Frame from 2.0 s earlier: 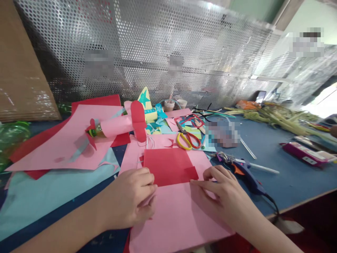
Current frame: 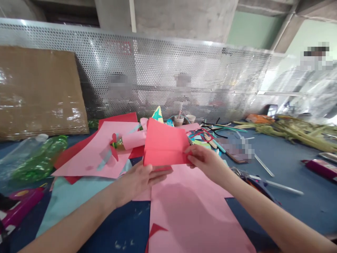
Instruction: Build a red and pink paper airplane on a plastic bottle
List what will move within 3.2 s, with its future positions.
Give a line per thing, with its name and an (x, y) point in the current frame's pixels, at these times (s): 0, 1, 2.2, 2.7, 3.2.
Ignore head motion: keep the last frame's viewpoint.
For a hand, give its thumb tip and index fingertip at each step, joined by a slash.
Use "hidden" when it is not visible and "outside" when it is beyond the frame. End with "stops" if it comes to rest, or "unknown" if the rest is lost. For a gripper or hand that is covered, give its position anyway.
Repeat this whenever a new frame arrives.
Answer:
red paper sheet: (165, 145) (155, 149) (143, 143) (141, 142) (165, 160)
scissors with red and yellow handles: hidden (193, 154) (200, 157) (191, 171) (201, 160)
left hand: (154, 164)/(168, 159) (156, 161)/(155, 154) (149, 154)/(147, 147) (150, 156)/(147, 146) (169, 171)/(174, 164)
right hand: (189, 157)/(186, 155) (197, 157)/(195, 153) (203, 141)/(191, 159) (204, 158)/(182, 184) (182, 168)/(188, 168)

